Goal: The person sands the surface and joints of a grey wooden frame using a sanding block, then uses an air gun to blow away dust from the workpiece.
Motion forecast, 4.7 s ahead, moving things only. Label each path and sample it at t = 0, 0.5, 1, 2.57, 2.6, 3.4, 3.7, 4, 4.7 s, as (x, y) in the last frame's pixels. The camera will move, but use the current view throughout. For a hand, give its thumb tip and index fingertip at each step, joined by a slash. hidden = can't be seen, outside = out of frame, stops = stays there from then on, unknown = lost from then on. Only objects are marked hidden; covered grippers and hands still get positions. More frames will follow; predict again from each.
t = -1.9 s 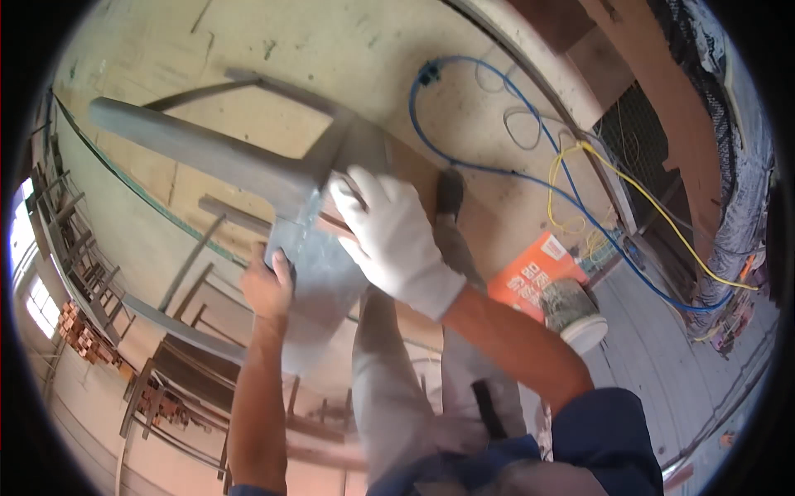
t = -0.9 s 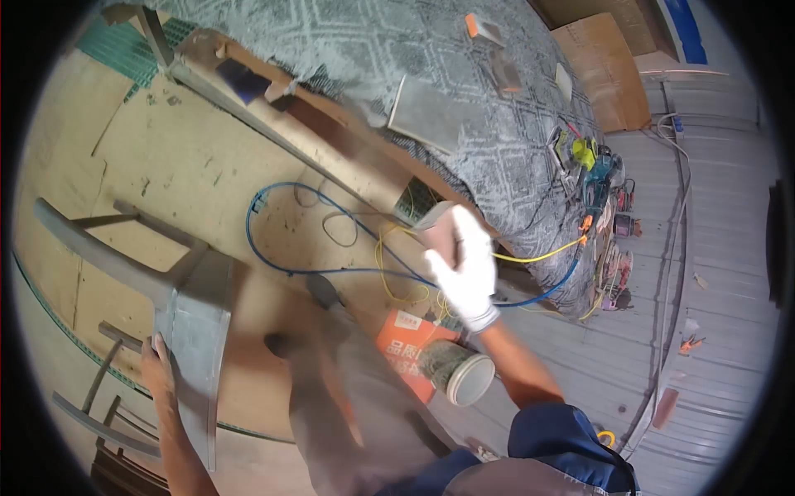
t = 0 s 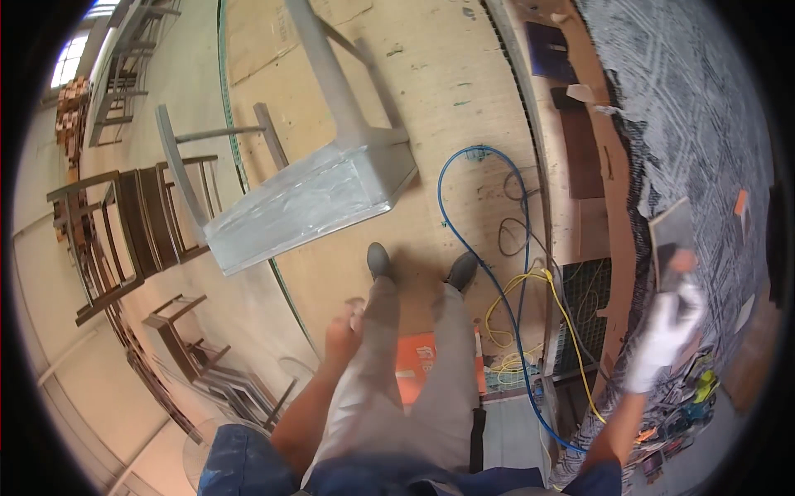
orange-edged grey sanding block: (676, 265) (332, 197) (343, 183) (302, 179) (311, 173) (215, 242) (211, 235) (213, 234) (241, 208)
left hand: (362, 314)/(363, 303) (230, 225)/(226, 215) (225, 203)/(231, 211) (196, 211)/(207, 208) (198, 213)/(209, 209) (203, 205)/(212, 190) (203, 209)/(213, 195) (205, 210)/(216, 189) (214, 203)/(219, 187)
right hand: (664, 293)/(679, 282) (354, 212)/(347, 172) (357, 203)/(339, 167) (335, 173)/(295, 171) (334, 175)/(294, 173) (229, 233)/(203, 235) (226, 231)/(197, 237) (225, 235)/(197, 242) (256, 223)/(226, 223)

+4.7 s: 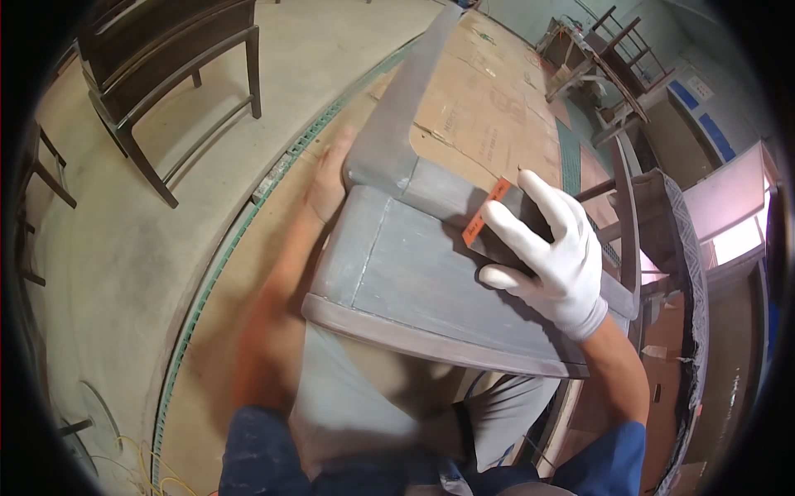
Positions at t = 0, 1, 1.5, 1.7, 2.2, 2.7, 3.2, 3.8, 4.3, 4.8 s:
orange-edged grey sanding block: (503, 226) (572, 265) (637, 303) (592, 263) (596, 245) (582, 261) (624, 273) (572, 238) (471, 181) (438, 134)
left hand: (337, 136)/(366, 136) (341, 118)/(394, 135) (297, 104)/(333, 119) (464, 142)/(450, 109) (463, 194)/(442, 148) (450, 167)/(431, 145) (352, 86)/(371, 58) (371, 76)/(385, 50) (401, 85)/(388, 54) (415, 81)/(406, 54)
right hand: (491, 273)/(490, 209) (553, 286)/(558, 242) (625, 317)/(637, 293) (578, 290)/(583, 265) (587, 270)/(591, 249) (580, 276)/(590, 237) (624, 266)/(631, 274) (438, 165)/(461, 146) (461, 198)/(464, 141) (432, 148)/(433, 120)

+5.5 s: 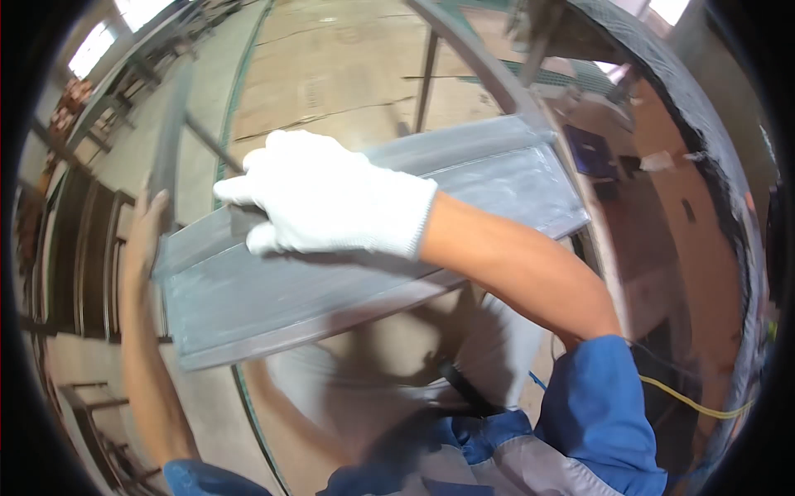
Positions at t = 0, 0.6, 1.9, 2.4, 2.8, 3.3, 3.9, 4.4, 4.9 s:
orange-edged grey sanding block: (248, 217) (215, 280) (183, 327) (202, 327) (181, 344) (208, 330) (347, 282) (271, 286) (386, 239)
left hand: (160, 192)/(153, 173) (168, 178)/(169, 171) (168, 180)/(164, 184) (157, 192)/(158, 192) (158, 192)/(159, 191) (152, 198)/(155, 186) (150, 195)/(147, 183) (160, 185)/(161, 171) (298, 311)/(265, 182)
right hand: (262, 236)/(253, 200) (227, 296)/(193, 257) (207, 339)/(173, 319) (216, 348)/(186, 327) (223, 348)/(194, 318) (259, 357)/(217, 330) (364, 309)/(329, 286) (286, 314)/(245, 277) (388, 266)/(364, 233)

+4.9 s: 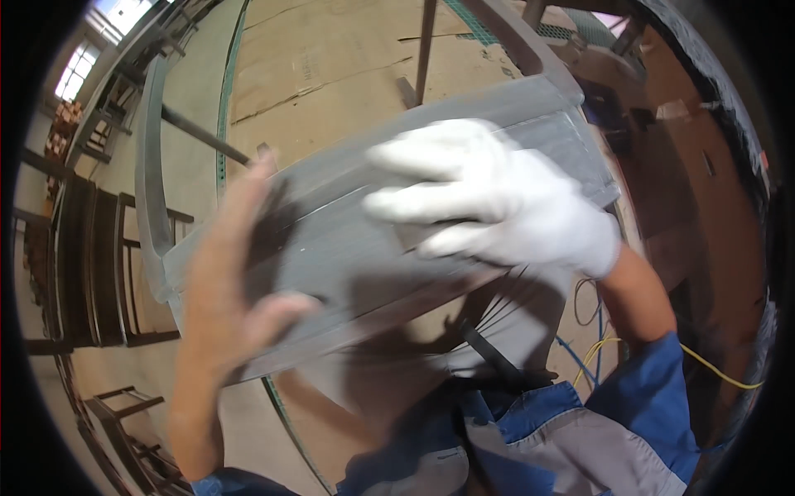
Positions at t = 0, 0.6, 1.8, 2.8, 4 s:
orange-edged grey sanding block: (416, 211) (341, 230) (511, 120) (536, 154) (520, 170)
left hand: (326, 310)/(263, 167) (356, 295)/(344, 217) (518, 155)/(515, 106) (538, 190)/(543, 136) (518, 201)/(527, 150)
right hand: (422, 241)/(389, 207) (510, 66)/(499, 27) (465, 24)/(444, 32) (460, 18)/(445, 35) (474, 37)/(460, 41)

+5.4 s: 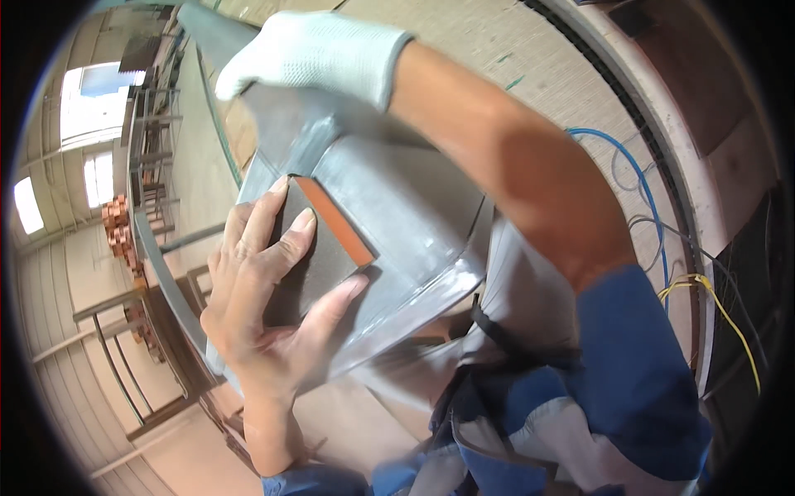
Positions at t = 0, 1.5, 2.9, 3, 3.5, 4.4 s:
orange-edged grey sanding block: (317, 248) (280, 318) (266, 359) (265, 362) (276, 364) (291, 366)
left hand: (358, 281)/(302, 223) (230, 376)/(248, 366) (223, 382)/(250, 359) (226, 385)/(251, 358) (247, 387)/(269, 374) (231, 368)/(231, 358)
right hand: (222, 94)/(259, 76) (320, 358)/(267, 335) (287, 395)/(254, 383) (294, 379)/(254, 360) (287, 364)/(254, 330) (282, 384)/(272, 354)

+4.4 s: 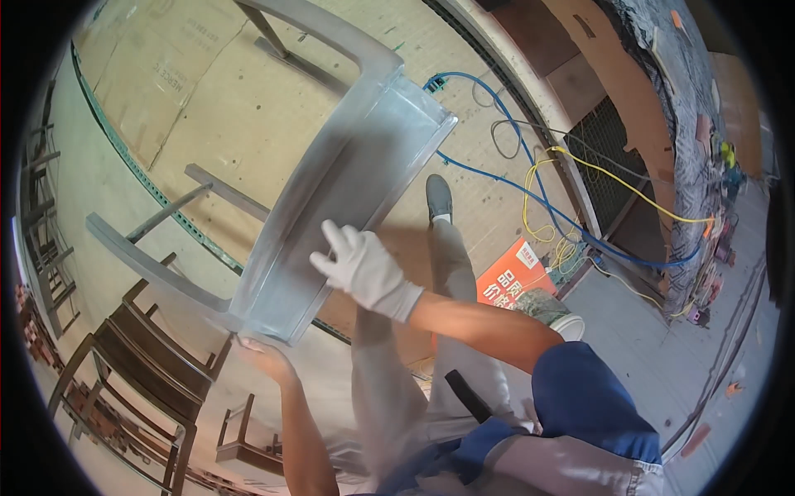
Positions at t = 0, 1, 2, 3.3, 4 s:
orange-edged grey sanding block: (338, 254) (457, 140) hidden (323, 295) (285, 346)
left hand: (244, 338)/(234, 335) (295, 194)/(268, 189) (275, 203)/(257, 202) (239, 272)/(229, 262) (239, 271)/(226, 267)
right hand: (332, 279)/(320, 252) (442, 148)/(457, 125) (453, 97)/(454, 94) (311, 291)/(340, 278) (275, 348)/(292, 336)

